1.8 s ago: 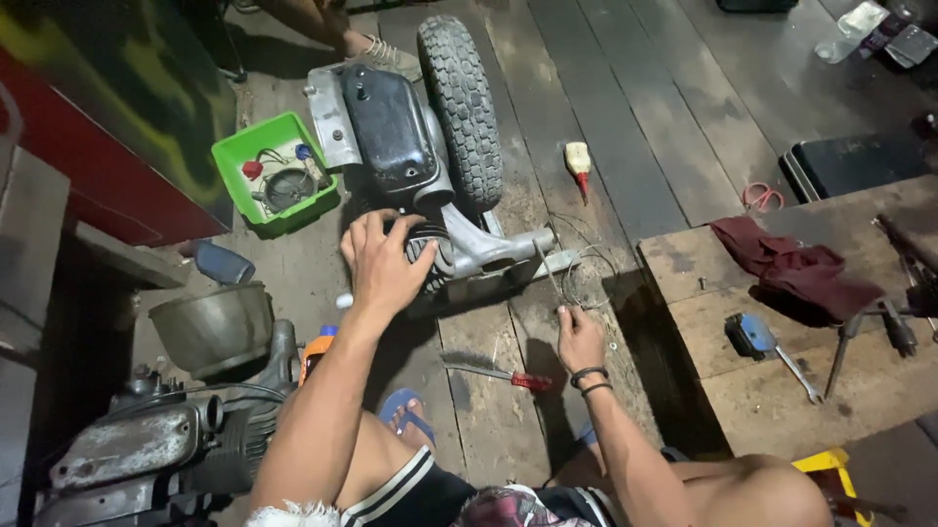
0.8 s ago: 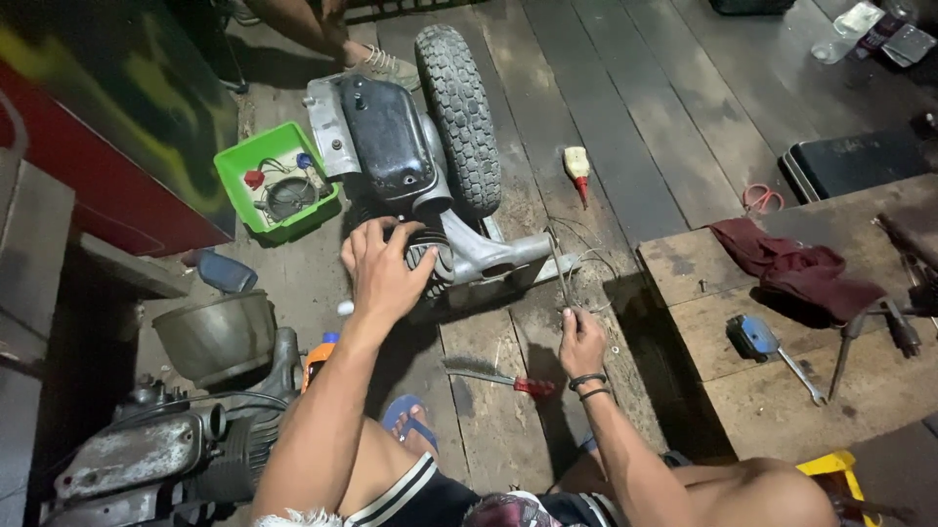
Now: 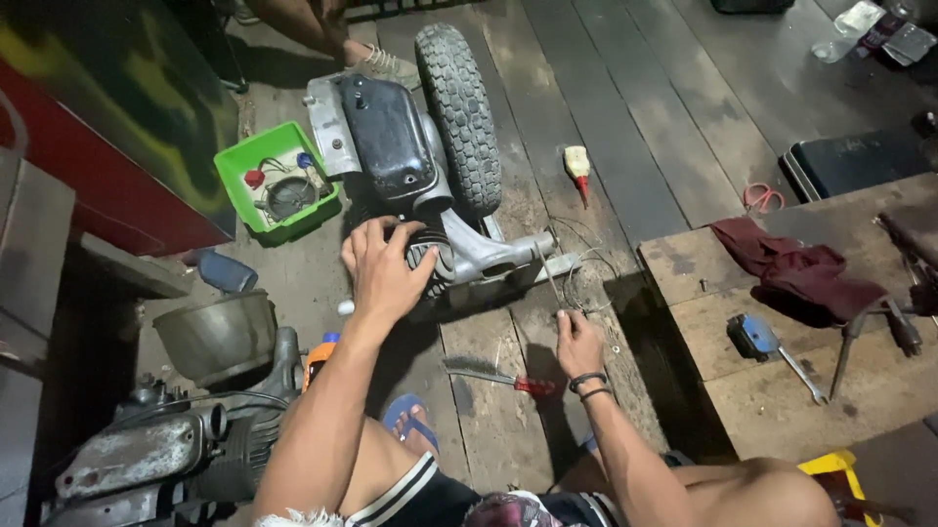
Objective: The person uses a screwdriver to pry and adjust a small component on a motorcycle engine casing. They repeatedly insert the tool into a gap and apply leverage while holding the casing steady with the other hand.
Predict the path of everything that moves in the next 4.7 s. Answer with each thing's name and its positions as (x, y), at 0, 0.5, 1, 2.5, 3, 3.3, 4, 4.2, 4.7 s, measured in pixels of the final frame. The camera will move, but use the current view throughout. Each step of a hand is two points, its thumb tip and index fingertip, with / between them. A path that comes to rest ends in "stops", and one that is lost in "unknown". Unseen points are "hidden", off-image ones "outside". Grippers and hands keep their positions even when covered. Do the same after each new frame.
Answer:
long screwdriver with dark handle: (554, 285) (551, 290) (592, 282) (564, 285) (563, 284) (559, 284) (559, 283) (556, 285) (592, 234)
left hand: (435, 254)/(421, 228) (434, 255)/(421, 228) (433, 255)/(420, 229) (411, 241)/(404, 227) (467, 269)/(432, 216) (451, 240)/(418, 232) (468, 236)/(431, 213) (474, 230)/(437, 222) (487, 279)/(470, 283)
right hand: (565, 314)/(562, 317) (561, 319)/(556, 323) (586, 312)/(581, 317) (575, 314)/(574, 313) (571, 314)/(574, 321) (569, 315)/(570, 320) (571, 311)/(568, 311) (566, 314)/(568, 318) (590, 251)/(608, 244)

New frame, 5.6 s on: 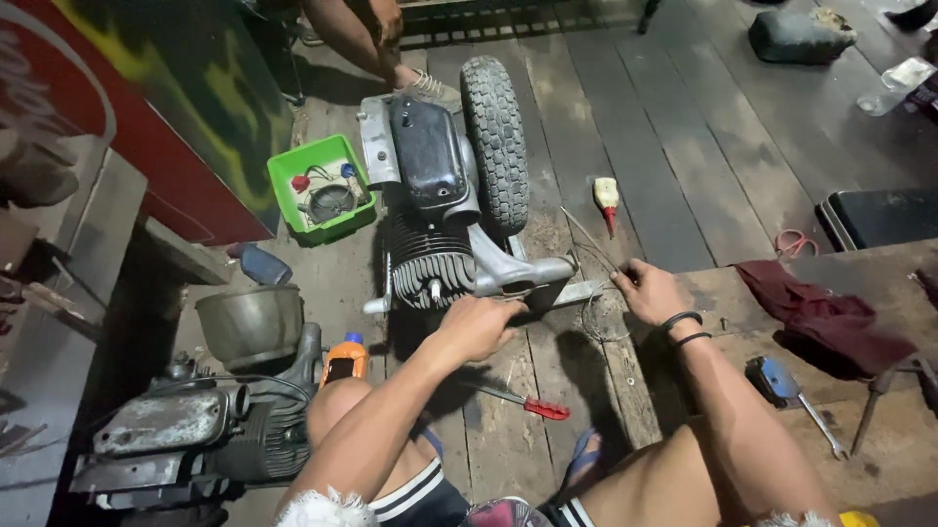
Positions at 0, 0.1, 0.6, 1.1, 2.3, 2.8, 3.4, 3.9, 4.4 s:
long screwdriver with dark handle: (599, 250) (599, 252) (594, 255) (601, 240) (612, 262) (607, 267) (625, 266) (621, 276) (618, 281)
left hand: (512, 332)/(513, 315) (515, 327)/(512, 320) (511, 337)/(518, 317) (507, 323)/(514, 305) (534, 334)/(525, 283) (490, 294)/(499, 257) (385, 265)/(380, 269) (382, 273)/(366, 277) (434, 306)/(410, 265)
right hand: (618, 278)/(624, 278) (618, 278)/(622, 281) (610, 284)/(617, 282) (617, 272)/(622, 272) (627, 292)/(632, 292) (612, 292)/(625, 301) (626, 290)/(630, 288) (637, 308)/(641, 301) (634, 309)/(639, 302)

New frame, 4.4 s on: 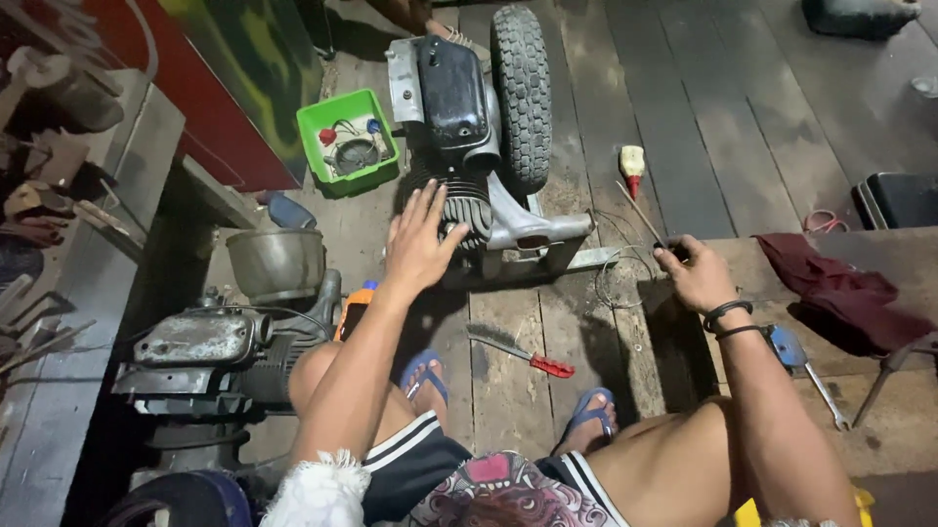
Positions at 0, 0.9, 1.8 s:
long screwdriver with dark handle: (649, 225) (577, 213) (539, 195)
left hand: (465, 229)/(444, 189) (454, 221)/(442, 188) (431, 220)/(416, 197)
right hand: (663, 254)/(669, 249) (599, 224)/(622, 242) (533, 199)/(556, 210)

